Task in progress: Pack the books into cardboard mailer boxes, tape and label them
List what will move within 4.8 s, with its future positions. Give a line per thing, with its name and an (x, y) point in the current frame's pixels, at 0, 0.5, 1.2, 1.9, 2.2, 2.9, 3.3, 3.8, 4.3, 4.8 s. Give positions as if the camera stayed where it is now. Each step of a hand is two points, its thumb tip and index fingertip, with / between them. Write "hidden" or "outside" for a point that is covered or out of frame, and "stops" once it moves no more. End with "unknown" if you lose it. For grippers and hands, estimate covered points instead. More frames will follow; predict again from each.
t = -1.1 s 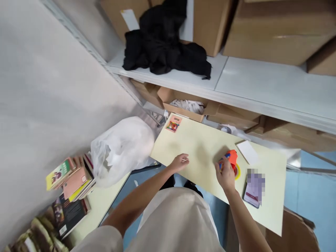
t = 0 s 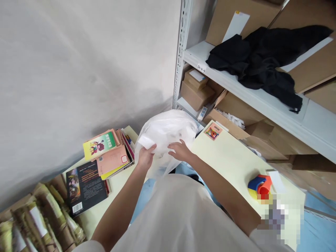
small pink picture book: (213, 131) (213, 131) (213, 131) (213, 131) (213, 131) (213, 131) (213, 131) (213, 131) (213, 134) (229, 161)
white foam wrapping sheet: (147, 143) (167, 139) (219, 132) (270, 173) (246, 163) (226, 165) (213, 161) stops
left hand: (157, 144)/(155, 140) (177, 155)/(178, 143) (196, 143)/(182, 121) (262, 172)/(255, 169) (240, 157)/(232, 154) (211, 144)/(213, 133) (209, 165)/(212, 153) (214, 143)/(212, 136) (212, 136)/(212, 134) (219, 163)/(223, 157)
right hand: (169, 153)/(167, 149) (172, 149)/(174, 137) (243, 157)/(244, 154) (251, 179)/(257, 166) (274, 178)/(263, 176) (249, 187)/(255, 179) (224, 177)/(232, 172) (223, 149)/(223, 147) unknown

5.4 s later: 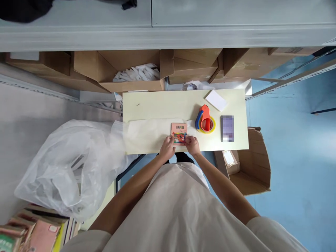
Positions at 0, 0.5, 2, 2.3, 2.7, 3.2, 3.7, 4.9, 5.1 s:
small pink picture book: (179, 134) (179, 134) (178, 130) (177, 129) (178, 131) (183, 129) (169, 128) (159, 128) (159, 130)
white foam wrapping sheet: (155, 136) (156, 135) (156, 133) (156, 133) (157, 134) (164, 128) (160, 129) stops
left hand: (174, 148)/(176, 136) (176, 150)/(178, 139) (174, 137)/(173, 133) (172, 138)/(171, 134) (173, 142)/(172, 134) (177, 136)/(178, 133) (162, 131)/(165, 133) (151, 130)/(157, 131) (150, 134)/(146, 131)
right hand: (188, 143)/(187, 138) (188, 140)/(191, 136) (178, 133)/(175, 133) (175, 135)/(173, 135) (183, 137)/(185, 134) (180, 136)/(185, 135) (170, 137)/(173, 133) (160, 138)/(162, 132) (167, 139)/(171, 133)

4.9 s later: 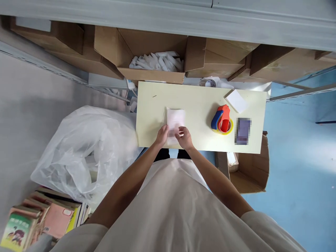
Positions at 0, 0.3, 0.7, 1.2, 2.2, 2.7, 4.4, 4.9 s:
small pink picture book: (176, 124) (174, 125) (173, 123) (166, 114) (154, 96) stops
white foam wrapping sheet: (175, 125) (174, 126) (173, 123) (166, 114) (154, 96) stops
left hand: (168, 125)/(172, 126) (165, 129)/(160, 125) (171, 132)/(167, 126) unknown
right hand: (176, 134)/(178, 129) (182, 136)/(185, 129) (177, 134)/(176, 130) unknown

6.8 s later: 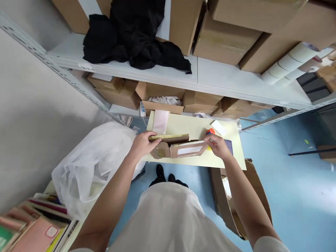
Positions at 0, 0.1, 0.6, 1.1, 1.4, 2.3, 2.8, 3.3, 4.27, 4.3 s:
cardboard mailer box with white labels: (177, 146) (177, 143) (189, 138) (190, 142) (188, 143) (185, 142) (186, 142) (190, 145) stops
left hand: (160, 142)/(157, 137) (162, 138)/(158, 136) (171, 134)/(168, 134) (181, 131)/(180, 131) (177, 141)/(162, 124) (171, 146)/(171, 141) (171, 145)/(165, 132) (176, 146)/(174, 133) (180, 147)/(179, 138) (181, 149)/(181, 139)
right hand: (205, 141)/(203, 143) (206, 141)/(203, 143) (213, 137)/(209, 139) (202, 151)/(201, 151) (200, 151)/(198, 151) (199, 153)/(196, 149) (199, 146)/(203, 131) (203, 148)/(203, 138) stops

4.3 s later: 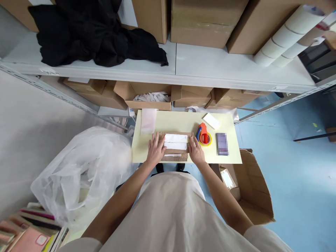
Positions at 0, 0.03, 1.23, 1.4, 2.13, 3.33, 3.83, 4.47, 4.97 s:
orange and blue tape dispenser: (203, 135) (203, 135) (204, 132) (204, 131) (180, 141) (179, 143) (184, 141) (179, 143) (180, 145)
cardboard mailer box with white labels: (175, 146) (176, 146) (178, 144) (178, 146) (171, 152) (171, 153) (171, 153) (175, 149) (170, 150)
left hand: (166, 147)/(165, 137) (168, 149)/(167, 138) (177, 154)/(176, 142) (175, 155)/(175, 143) (172, 155)/(172, 143) (168, 142)/(165, 137) (148, 141)/(143, 139) (161, 143)/(156, 138) (166, 159)/(172, 133)

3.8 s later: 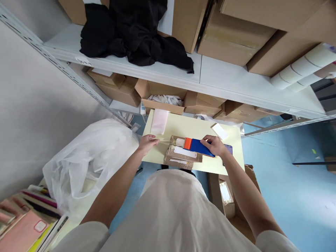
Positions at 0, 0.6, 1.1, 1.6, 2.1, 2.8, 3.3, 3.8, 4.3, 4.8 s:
orange and blue tape dispenser: (199, 146) (192, 148) (194, 149) (214, 150) (214, 150) (225, 153) (216, 150) (217, 149) (217, 151) (218, 154)
cardboard mailer box with white labels: (183, 154) (183, 153) (181, 154) (187, 149) (188, 148) (187, 146) (183, 146) (183, 149) stops
left hand: (160, 141)/(155, 138) (169, 145)/(164, 139) (175, 162)/(184, 137) (173, 156)/(181, 136) (183, 160)/(186, 139) (200, 159)/(204, 142) (199, 160)/(202, 151) (201, 162)/(206, 147) (170, 144)/(165, 136) (170, 149)/(169, 139)
right hand: (202, 141)/(203, 144) (195, 143)/(197, 145) (197, 144)/(198, 146) (216, 146)/(216, 149) (216, 147)/(214, 149) (225, 151)/(223, 153) (205, 147)/(204, 148) (217, 146)/(218, 147) (213, 157)/(213, 150) (192, 164)/(199, 147)

